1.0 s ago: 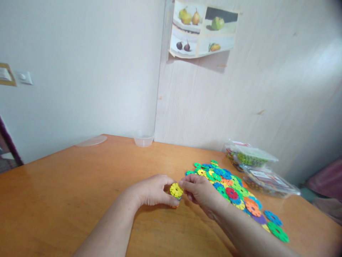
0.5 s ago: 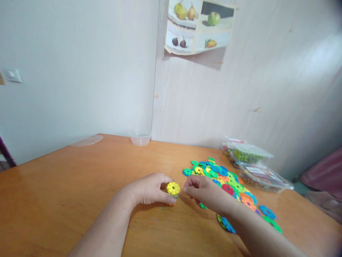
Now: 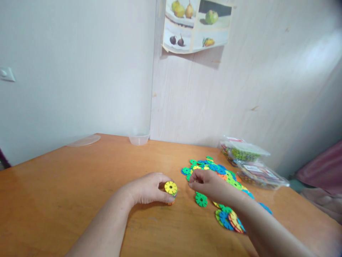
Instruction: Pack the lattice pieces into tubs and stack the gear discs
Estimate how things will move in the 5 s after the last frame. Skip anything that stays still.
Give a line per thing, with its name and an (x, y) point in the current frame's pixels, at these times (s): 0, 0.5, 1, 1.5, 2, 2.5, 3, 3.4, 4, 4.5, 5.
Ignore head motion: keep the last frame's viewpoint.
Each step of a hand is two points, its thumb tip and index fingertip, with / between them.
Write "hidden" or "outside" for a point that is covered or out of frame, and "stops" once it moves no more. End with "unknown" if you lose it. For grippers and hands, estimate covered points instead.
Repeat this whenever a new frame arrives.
green gear disc: (201, 200) (201, 199) (176, 184) (171, 188) (171, 188) (171, 188) (171, 188) (171, 188) hidden hidden hidden
green gear disc: hidden hidden hidden (202, 195) (202, 195) (202, 195) (201, 196) (193, 195) (172, 187) stops
left hand: (173, 203)/(171, 196) (173, 203)/(172, 198) (174, 204)/(171, 195) (174, 202)/(169, 198) (174, 202)/(170, 198) (173, 203)/(171, 197) (167, 198)/(169, 179) (163, 196)/(167, 181) (168, 194)/(168, 184) (163, 202)/(163, 192) (167, 201)/(164, 195)
right hand: (193, 187)/(193, 187) (206, 205)/(206, 196) (179, 182)/(183, 184) (198, 187)/(202, 187) (204, 199)/(203, 192) (207, 200)/(204, 192) (207, 203)/(205, 195) (195, 192)/(193, 188) (176, 181)/(178, 181) (181, 191)/(176, 184) (183, 200)/(171, 198)

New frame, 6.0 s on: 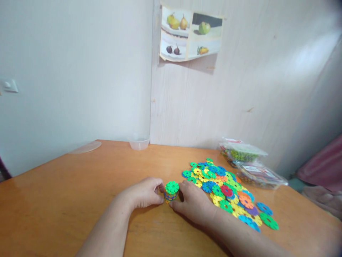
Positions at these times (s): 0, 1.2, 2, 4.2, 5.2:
stack of multicolored gear discs: (171, 193) (170, 173) stops
green gear disc: (172, 187) (170, 168) stops
green gear disc: hidden hidden (185, 173) (183, 206) hidden
left hand: (162, 202)/(162, 197) (162, 190)/(165, 168) (158, 184)/(159, 166) (171, 194)/(172, 197) (171, 202)/(175, 200)
right hand: (173, 202)/(179, 199) (179, 180)/(178, 173) (186, 176)/(182, 167) unknown

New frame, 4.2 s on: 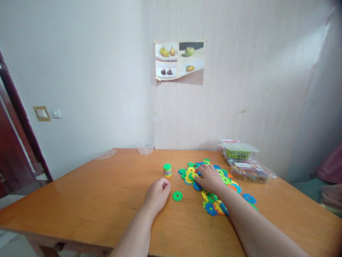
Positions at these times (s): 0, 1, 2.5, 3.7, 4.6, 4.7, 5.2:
green gear disc: hidden hidden hidden (190, 178) (190, 176) (185, 183) (178, 195)
left hand: (168, 187)/(169, 189) (168, 193)/(171, 192) (177, 203)/(176, 194) stops

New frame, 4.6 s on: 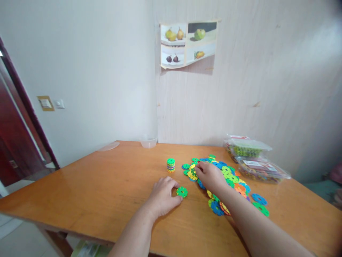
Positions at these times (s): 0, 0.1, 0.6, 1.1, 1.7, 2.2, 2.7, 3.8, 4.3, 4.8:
green gear disc: (194, 173) (189, 180) (182, 192) (182, 192) (182, 192) (182, 192) hidden hidden hidden hidden
red gear disc: (221, 186) (221, 186) (221, 186) (221, 186) (219, 182) (184, 188) (183, 191) (181, 190) (181, 190) hidden
green gear disc: hidden hidden hidden (210, 186) (210, 186) (210, 186) (210, 186) (210, 186) (210, 184) (182, 190)
right hand: (197, 169)/(197, 175) (193, 175)/(193, 180) (192, 183)/(189, 187) (219, 183)/(219, 180) (218, 179)/(220, 177) (186, 185)/(186, 185) (187, 191)/(186, 187) (213, 172)/(213, 173) (208, 183)/(212, 182) (186, 188)/(187, 190)

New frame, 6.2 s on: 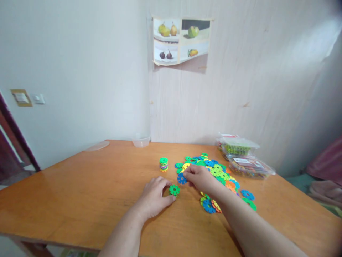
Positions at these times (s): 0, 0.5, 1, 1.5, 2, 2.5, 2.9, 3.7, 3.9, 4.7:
blue gear disc: (182, 178) (174, 190) (174, 190) (174, 190) hidden hidden hidden hidden hidden hidden
green gear disc: hidden hidden (210, 194) (196, 183) (174, 188) (174, 189) (174, 189) hidden hidden hidden
yellow gear disc: hidden hidden hidden hidden hidden (201, 184) (201, 185) (174, 189) stops
yellow gear disc: hidden hidden hidden hidden hidden hidden hidden hidden (201, 192) (196, 186)
right hand: (185, 175)/(186, 179) (181, 183)/(182, 185) (207, 195)/(210, 187) (196, 180)/(196, 179) (179, 184)/(179, 183) (198, 191)/(199, 182) (202, 183)/(204, 183) (181, 188)/(177, 186) (194, 185)/(195, 183) (196, 183)/(197, 180)

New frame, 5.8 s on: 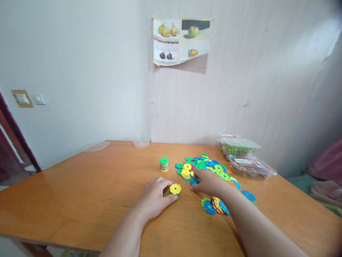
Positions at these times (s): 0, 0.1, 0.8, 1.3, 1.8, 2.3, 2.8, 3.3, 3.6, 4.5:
blue gear disc: (194, 182) (195, 182) (177, 185) (175, 188) (175, 188) (175, 188) (175, 188) hidden hidden hidden
blue gear disc: hidden hidden hidden hidden hidden (202, 173) (191, 172) (176, 187) (176, 187) hidden
blue gear disc: hidden hidden hidden hidden hidden hidden hidden hidden (193, 174) (176, 187)
right hand: (195, 188)/(197, 181) (196, 185)/(197, 182) (180, 183)/(182, 186) (184, 190)/(186, 196) (203, 172)/(201, 174) (204, 176)/(205, 172) (193, 170)/(194, 173) (183, 178)/(183, 181) (196, 171)/(193, 169) (181, 182)/(183, 186)

